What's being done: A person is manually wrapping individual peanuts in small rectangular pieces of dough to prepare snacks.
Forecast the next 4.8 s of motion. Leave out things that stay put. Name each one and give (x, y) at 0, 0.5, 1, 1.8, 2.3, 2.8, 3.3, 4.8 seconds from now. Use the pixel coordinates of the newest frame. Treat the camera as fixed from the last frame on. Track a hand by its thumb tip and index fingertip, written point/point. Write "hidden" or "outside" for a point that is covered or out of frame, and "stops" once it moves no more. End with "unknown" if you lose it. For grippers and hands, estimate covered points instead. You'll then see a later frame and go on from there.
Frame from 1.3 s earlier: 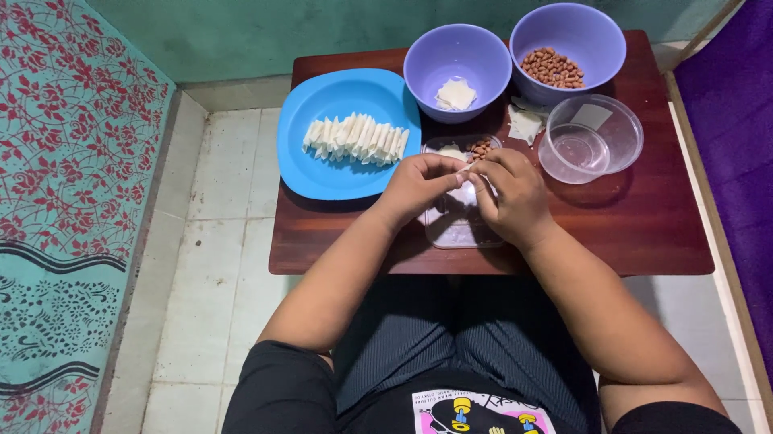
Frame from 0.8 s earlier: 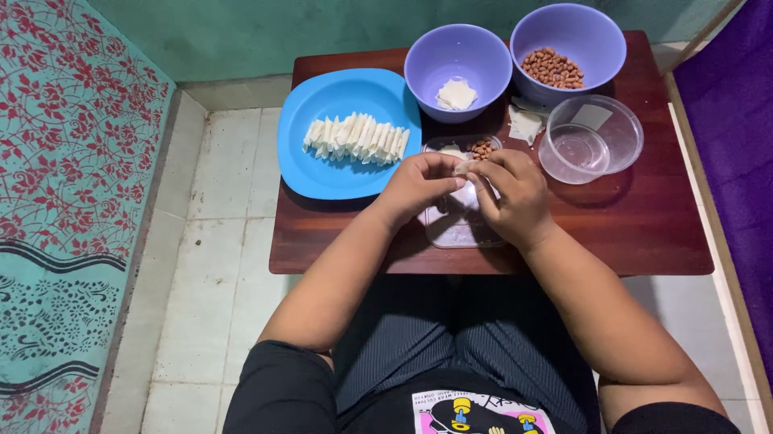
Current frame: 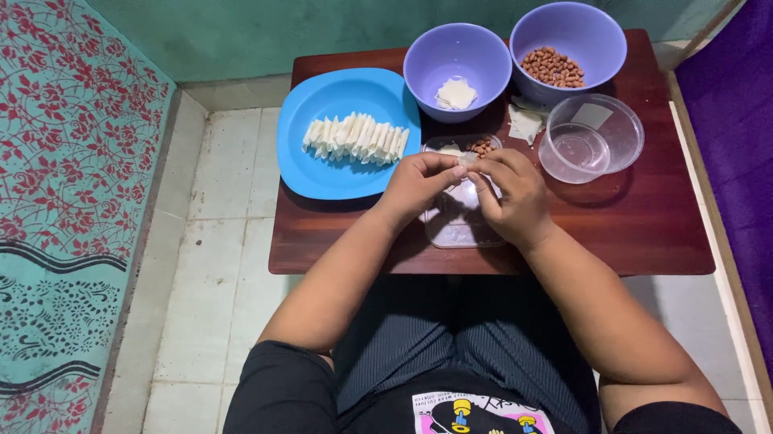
right hand: (471, 172)/(470, 169) (470, 174)/(466, 169) (472, 171)/(467, 160) (473, 175)/(475, 176) (537, 127)/(572, 131) (546, 126)/(566, 106) (466, 192)/(470, 151) (466, 176)/(471, 170)

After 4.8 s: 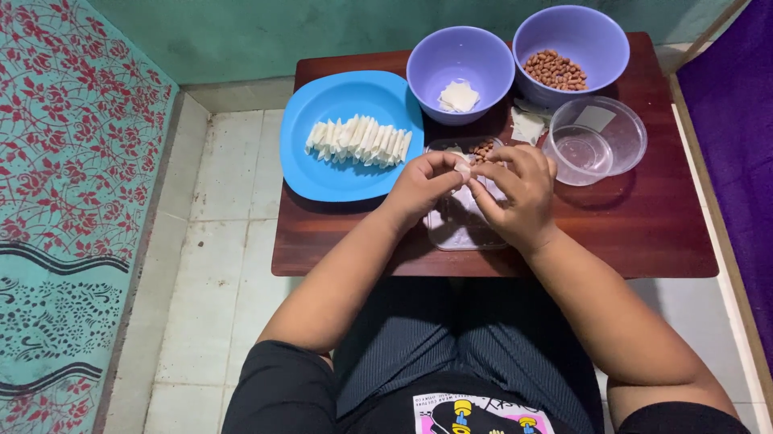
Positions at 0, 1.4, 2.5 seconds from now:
small white dough wrapper with peanut: (464, 169) (465, 182) (319, 132)
left hand: (464, 177)/(467, 168) (454, 190)/(457, 185) (319, 133)/(319, 135)

